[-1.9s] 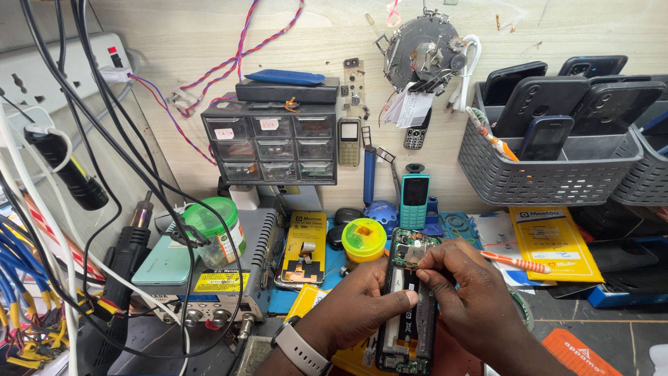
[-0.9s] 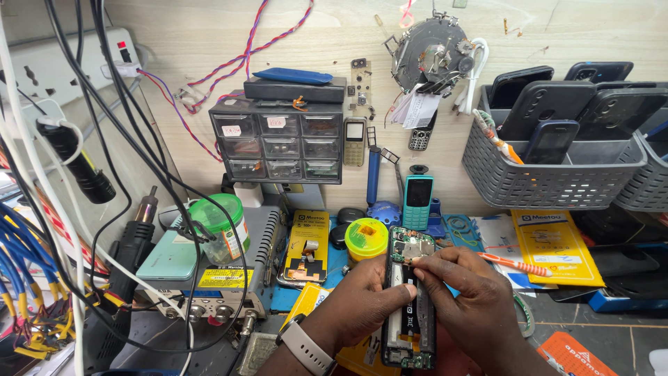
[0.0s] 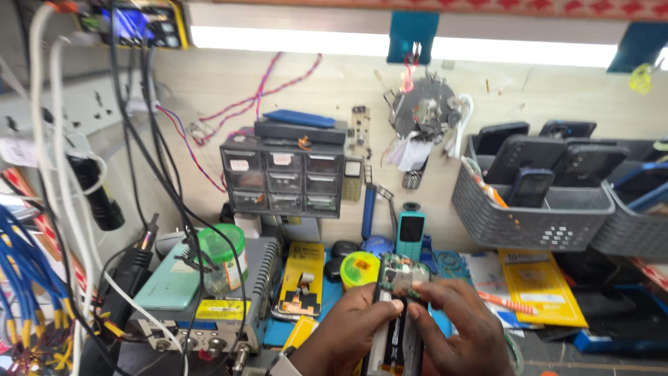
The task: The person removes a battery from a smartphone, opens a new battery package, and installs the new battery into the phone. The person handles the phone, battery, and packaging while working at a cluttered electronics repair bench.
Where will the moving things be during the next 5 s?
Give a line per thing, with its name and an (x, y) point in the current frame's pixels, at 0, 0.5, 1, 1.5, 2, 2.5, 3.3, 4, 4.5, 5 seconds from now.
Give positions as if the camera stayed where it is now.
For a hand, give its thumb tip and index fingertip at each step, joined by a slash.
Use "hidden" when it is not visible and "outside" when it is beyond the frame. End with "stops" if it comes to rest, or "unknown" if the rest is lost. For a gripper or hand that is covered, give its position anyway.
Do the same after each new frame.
opened smartphone: (399, 322) (401, 334) (397, 335) (394, 334) (393, 337) (396, 330) (384, 313) (388, 319) (389, 315) (393, 318)
white-labelled phone battery: hidden hidden hidden hidden hidden hidden outside (436, 335) (393, 324) (398, 326)
left hand: (399, 306)/(413, 304) (402, 309)/(413, 312) (399, 312)/(412, 313) (400, 309)/(413, 311) (398, 311)/(410, 313) (398, 314)/(410, 305) (384, 292)/(390, 285) (355, 263)/(396, 274) (351, 265)/(390, 273) (355, 266)/(391, 276)
right hand: (414, 312)/(416, 290) (413, 318)/(410, 296) (415, 323)/(408, 302) (414, 324)/(404, 299) (412, 327)/(398, 303) (435, 299)/(445, 265) outside (474, 354)/(473, 323) (414, 334)/(415, 311) (419, 331)/(419, 313)

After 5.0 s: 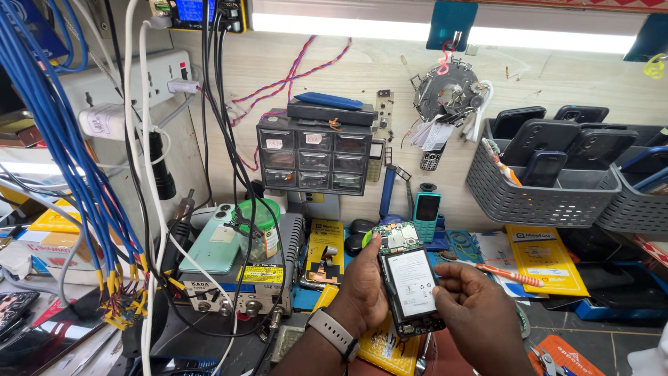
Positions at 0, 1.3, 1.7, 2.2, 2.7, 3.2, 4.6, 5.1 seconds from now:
opened smartphone: (408, 278) (431, 265) (434, 277) (450, 285) outside outside stops
white-labelled phone battery: (412, 284) (432, 273) (435, 286) (452, 293) outside outside hidden outside
thin grey-green tape roll: (518, 319) (518, 319) (518, 319) (518, 319) (518, 319) (511, 303) outside outside
left hand: (375, 233)/(406, 243) (419, 274)/(419, 266) (426, 287)/(424, 278) (436, 302)/(431, 283) outside/(389, 363) outside/(382, 362) outside (414, 300)/(413, 287)
right hand: (431, 287)/(431, 274) (445, 286)/(437, 271) (443, 283)/(435, 272) (473, 287)/(450, 287) outside (512, 331)/(515, 314) outside outside

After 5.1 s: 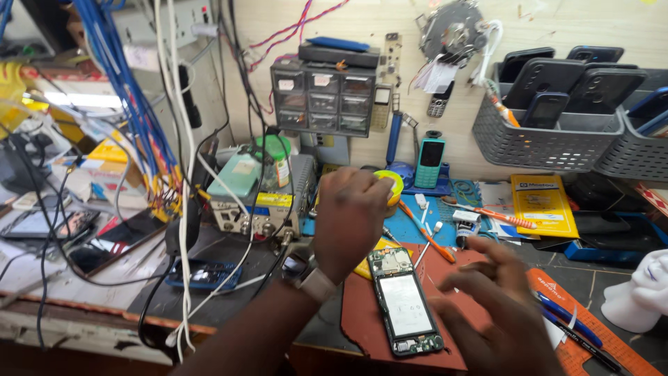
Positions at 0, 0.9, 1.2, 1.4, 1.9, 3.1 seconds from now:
thin grey-green tape roll: (400, 278) (360, 231) stops
left hand: (385, 201)/(386, 192) (383, 303)/(382, 296) (377, 310)/(379, 312) (376, 314)/(379, 317) (371, 323)/(372, 322) (353, 353)/(362, 327)
right hand: (429, 311)/(453, 287) (393, 304)/(426, 279) (409, 293)/(422, 293) (407, 295)/(416, 303) (395, 303)/(412, 303) (527, 293)/(541, 290)

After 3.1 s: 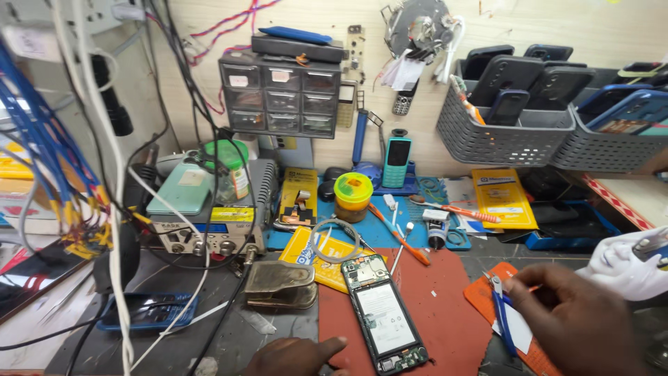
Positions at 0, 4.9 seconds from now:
left hand: (337, 373)/(344, 343) (358, 333)/(345, 318)
right hand: (506, 291)/(517, 285) outside

